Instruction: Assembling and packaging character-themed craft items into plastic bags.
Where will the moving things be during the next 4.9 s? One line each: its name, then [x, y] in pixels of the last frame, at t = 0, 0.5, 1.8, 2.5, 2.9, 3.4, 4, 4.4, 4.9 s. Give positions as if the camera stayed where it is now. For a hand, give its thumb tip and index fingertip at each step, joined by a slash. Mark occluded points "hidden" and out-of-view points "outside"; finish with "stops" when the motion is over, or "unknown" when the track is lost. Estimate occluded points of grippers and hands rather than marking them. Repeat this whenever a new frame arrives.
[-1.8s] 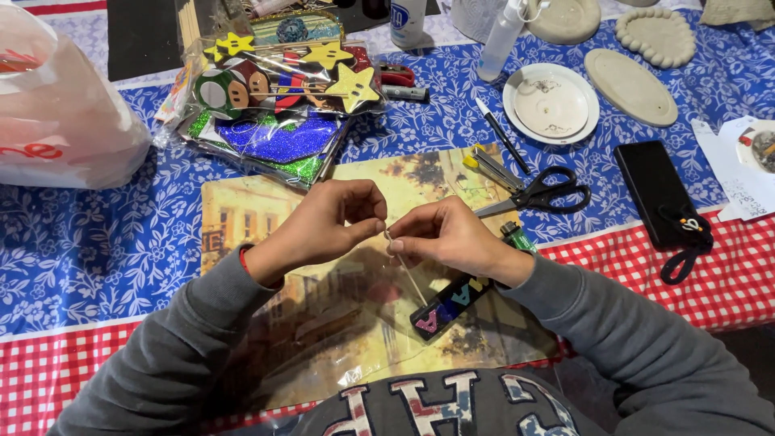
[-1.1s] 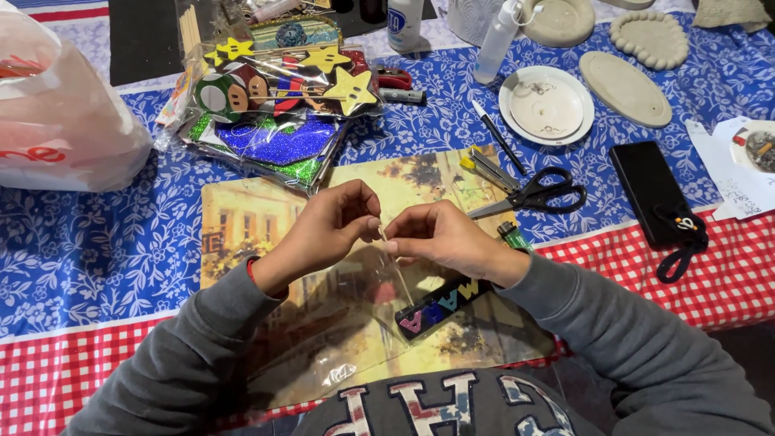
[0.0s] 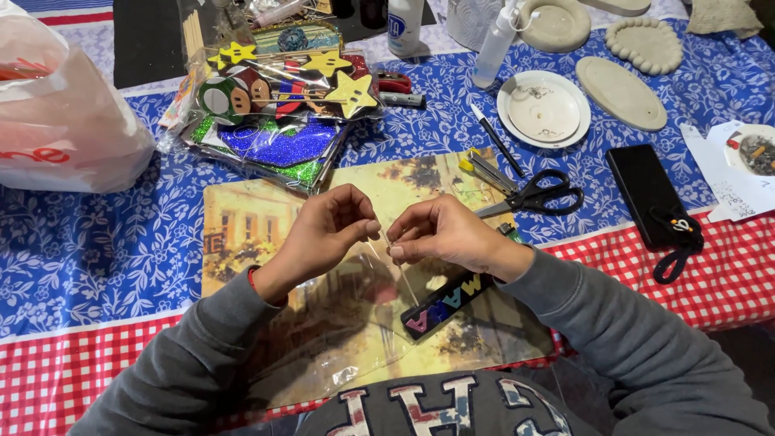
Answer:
black TAMARA name topper on sticks: [451, 299] [442, 301] [424, 277] [405, 282] [397, 284] [386, 281] [413, 309] [358, 297] [394, 304]
clear cellophane bag: [333, 321] [308, 313] [283, 244] [288, 251] [293, 253] [286, 238] [312, 265] [316, 247] [302, 240]
left hand: [377, 226]/[370, 220] [384, 213]/[381, 204] [399, 192]/[401, 176] [384, 260]/[367, 259] [368, 254]/[365, 253] [364, 258]/[367, 248] [395, 283]/[387, 277] [415, 302]/[408, 289] [403, 233]/[405, 191]
right hand: [398, 252]/[390, 241] [383, 244]/[391, 243] [454, 238]/[452, 239] [447, 276]/[433, 255] [449, 288]/[432, 264] [441, 287]/[435, 269] [468, 320]/[465, 294] [428, 324]/[425, 297] [422, 324]/[426, 291]

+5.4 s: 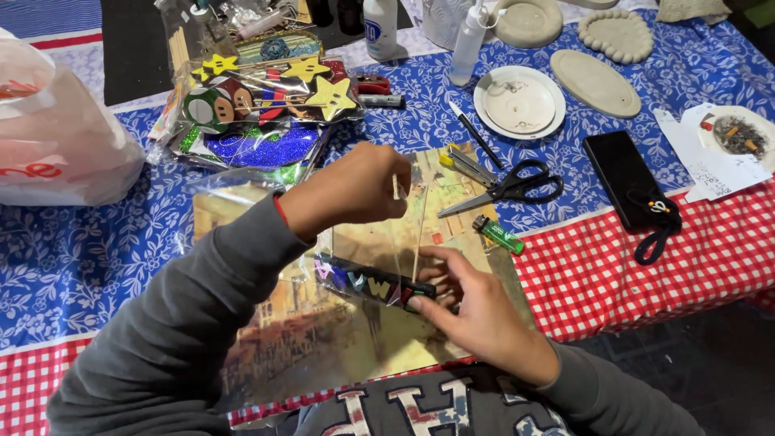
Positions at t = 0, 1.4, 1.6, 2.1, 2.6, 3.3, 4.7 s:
black TAMARA name topper on sticks: [371, 285] [362, 257] [358, 264] [344, 273] [332, 262] [308, 247] [318, 267]
clear cellophane bag: [303, 236] [330, 216] [334, 217] [298, 200] [292, 187] [308, 188] [306, 182]
left hand: [399, 204]/[401, 193] [401, 188]/[394, 183] [397, 183]/[394, 175] [399, 189]/[391, 190] [395, 189]/[389, 185] [397, 213]/[397, 206] [394, 214]/[405, 202]
right hand: [416, 302]/[420, 251] [417, 200]/[415, 190] [410, 205]/[408, 203] [398, 222]/[396, 224] [396, 220]/[386, 224] [392, 232]/[392, 230] [396, 224]/[393, 213]

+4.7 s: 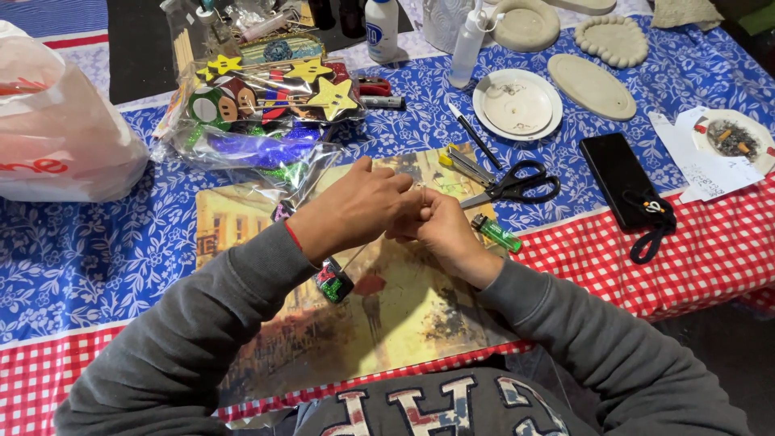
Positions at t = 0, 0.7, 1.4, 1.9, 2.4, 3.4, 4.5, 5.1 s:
black TAMARA name topper on sticks: [320, 266] [322, 253] [332, 292] [331, 283] [330, 289] [332, 288] [336, 285] [332, 302]
clear cellophane bag: [309, 182] [334, 203] [339, 227] [346, 223] [344, 229] [348, 230] [342, 255] [324, 273]
left hand: [395, 214]/[407, 201] [382, 299]/[369, 264] [359, 353]/[335, 309] [351, 346]/[332, 323] [353, 347]/[330, 332] [367, 340]/[332, 318] [360, 325]/[353, 317] [362, 328]/[356, 324]
right hand: [397, 224]/[395, 213] [408, 242]/[405, 237] [435, 283]/[441, 277] [440, 282]/[448, 283] [437, 278]/[442, 270] [436, 267]/[438, 257] [393, 309]/[383, 291] [393, 307]/[385, 293]

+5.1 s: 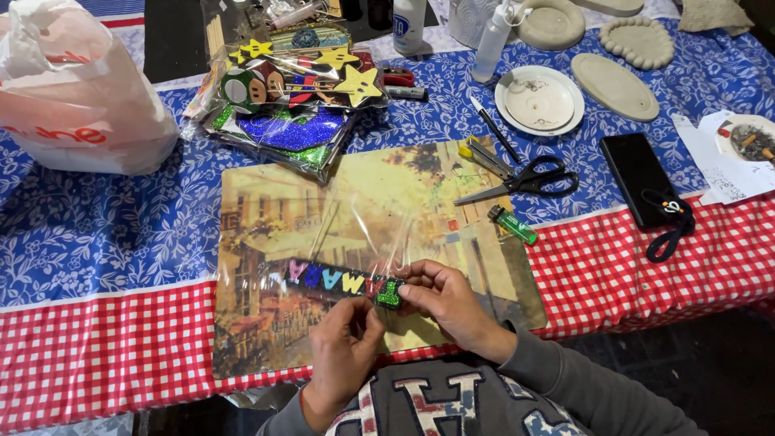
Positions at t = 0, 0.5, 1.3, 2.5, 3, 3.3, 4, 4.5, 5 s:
black TAMARA name topper on sticks: [345, 283] [340, 304] [426, 199] [416, 156] [406, 161] [399, 152] [405, 152] [412, 169] [422, 158]
clear cellophane bag: [339, 254] [331, 267] [359, 213] [354, 223] [353, 223] [352, 221] [355, 222] [358, 222] [361, 217]
left hand: [374, 309]/[368, 304] [389, 317]/[381, 311] [361, 115]/[379, 71] [373, 110]/[368, 102] [387, 116]/[380, 108] [378, 106]/[371, 99] [390, 120]/[378, 113] [395, 104]/[386, 98] [348, 122]/[344, 120]
right hand: [405, 291]/[397, 278] [404, 285]/[391, 271] [471, 133]/[463, 118] [411, 106]/[413, 89] [421, 98]/[420, 94] [418, 118]/[416, 103] [419, 121]/[418, 106] [422, 103]/[415, 88] [410, 94]/[410, 93]

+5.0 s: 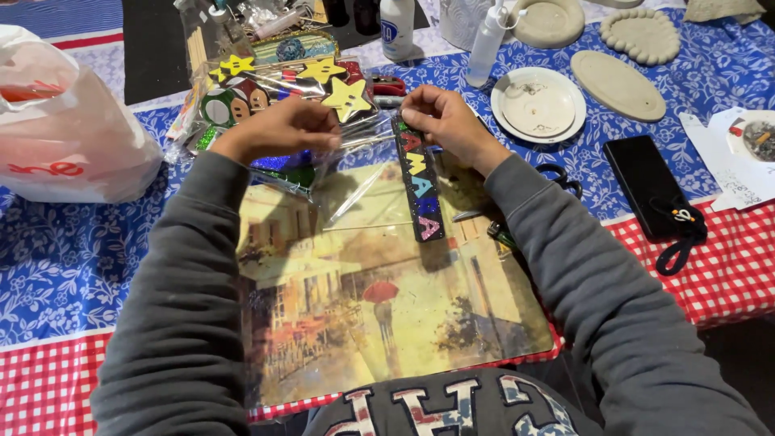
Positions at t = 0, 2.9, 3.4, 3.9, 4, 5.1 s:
black TAMARA name topper on sticks: [418, 179] [409, 62] [405, 135] [400, 206] [376, 247] [310, 310]
clear cellophane bag: [357, 242] [297, 61] [343, 112] [391, 164] [394, 188] [357, 268]
left hand: [340, 147]/[336, 144] [155, 85]/outside [280, 213]/[299, 81] [277, 217]/[294, 217] [268, 227]/[282, 231] [257, 132]/[234, 141]
right hand: [403, 114]/[404, 112] outside unknown

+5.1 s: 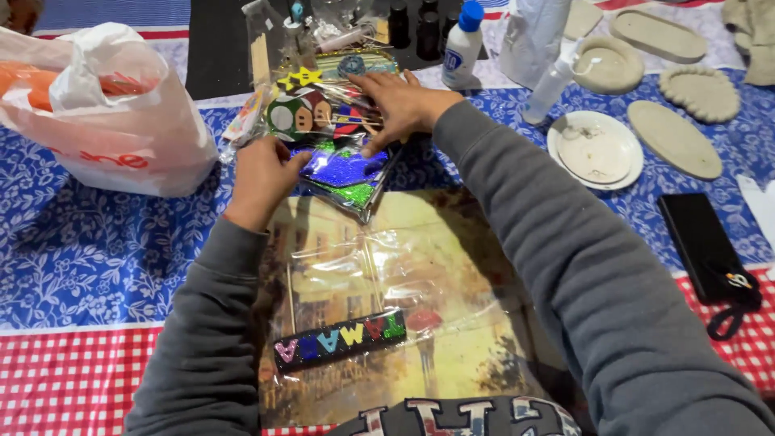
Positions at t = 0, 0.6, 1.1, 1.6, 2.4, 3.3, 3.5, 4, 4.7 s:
bag of Mario and star toppers: [339, 111] [352, 126] [398, 182] [429, 274] [419, 329] [473, 349] [466, 341] [438, 345] [439, 354]
left hand: [307, 153]/[283, 159] [309, 148]/[297, 163] [342, 155]/[346, 172] [413, 242]/[413, 199] [450, 216]/[444, 211] [446, 307]/[474, 281] [446, 326]/[467, 283] [433, 294]/[460, 267] [435, 292]/[460, 268]
right hand: [370, 160]/[349, 73] [367, 144]/[354, 70] [408, 167]/[402, 164] [416, 316]/[408, 277] [487, 252]/[491, 236] [497, 290]/[503, 275] [494, 295]/[501, 270] [476, 275]/[480, 255] [477, 280]/[482, 268]

